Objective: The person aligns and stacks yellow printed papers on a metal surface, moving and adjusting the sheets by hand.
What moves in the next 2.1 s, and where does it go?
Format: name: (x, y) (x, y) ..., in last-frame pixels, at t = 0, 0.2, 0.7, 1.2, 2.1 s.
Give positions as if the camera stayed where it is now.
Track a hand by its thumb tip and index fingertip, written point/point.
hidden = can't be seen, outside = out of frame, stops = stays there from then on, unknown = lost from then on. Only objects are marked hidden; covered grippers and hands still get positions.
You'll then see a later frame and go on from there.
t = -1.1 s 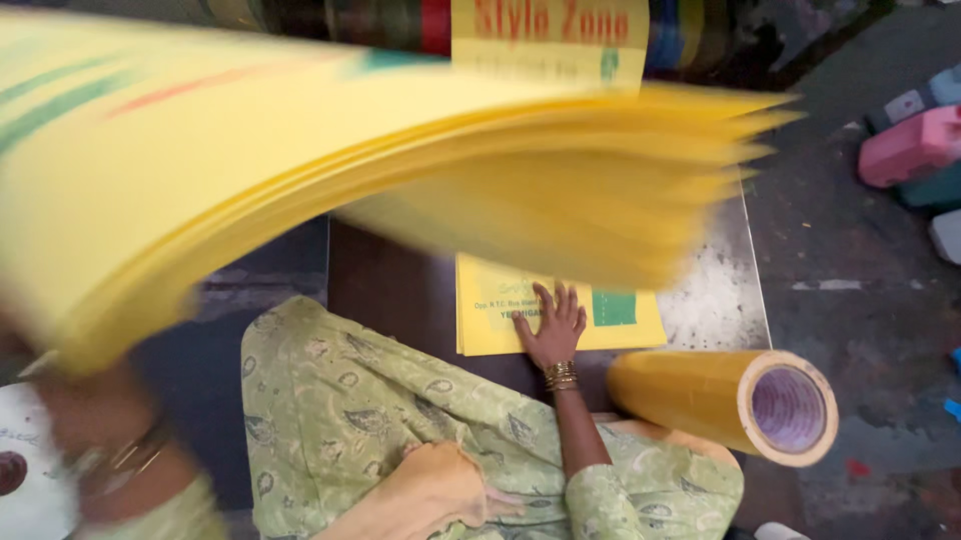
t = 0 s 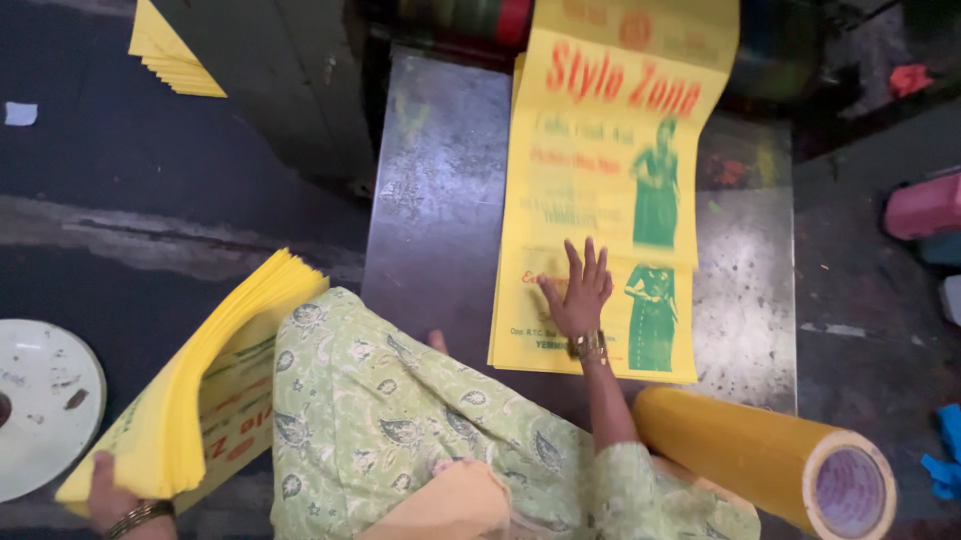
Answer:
bundle of yellow printed sheets: (203, 390) (217, 382) (197, 404) (238, 356) (224, 253)
yellow Style Zone printed sheet: (616, 127) (615, 178) (609, 220) hidden hidden
yellow Style Zone printed sheet: hidden hidden hidden (623, 154) (598, 216)
left hand: (88, 449)/(100, 436) (112, 448)/(136, 425) (124, 452)/(129, 440) (134, 384)/(136, 375) (293, 330)/(301, 351)
right hand: (540, 279)/(570, 245) (539, 294)/(562, 261) (547, 349)/(565, 319) (560, 282)/(585, 245) (573, 325)/(593, 290)

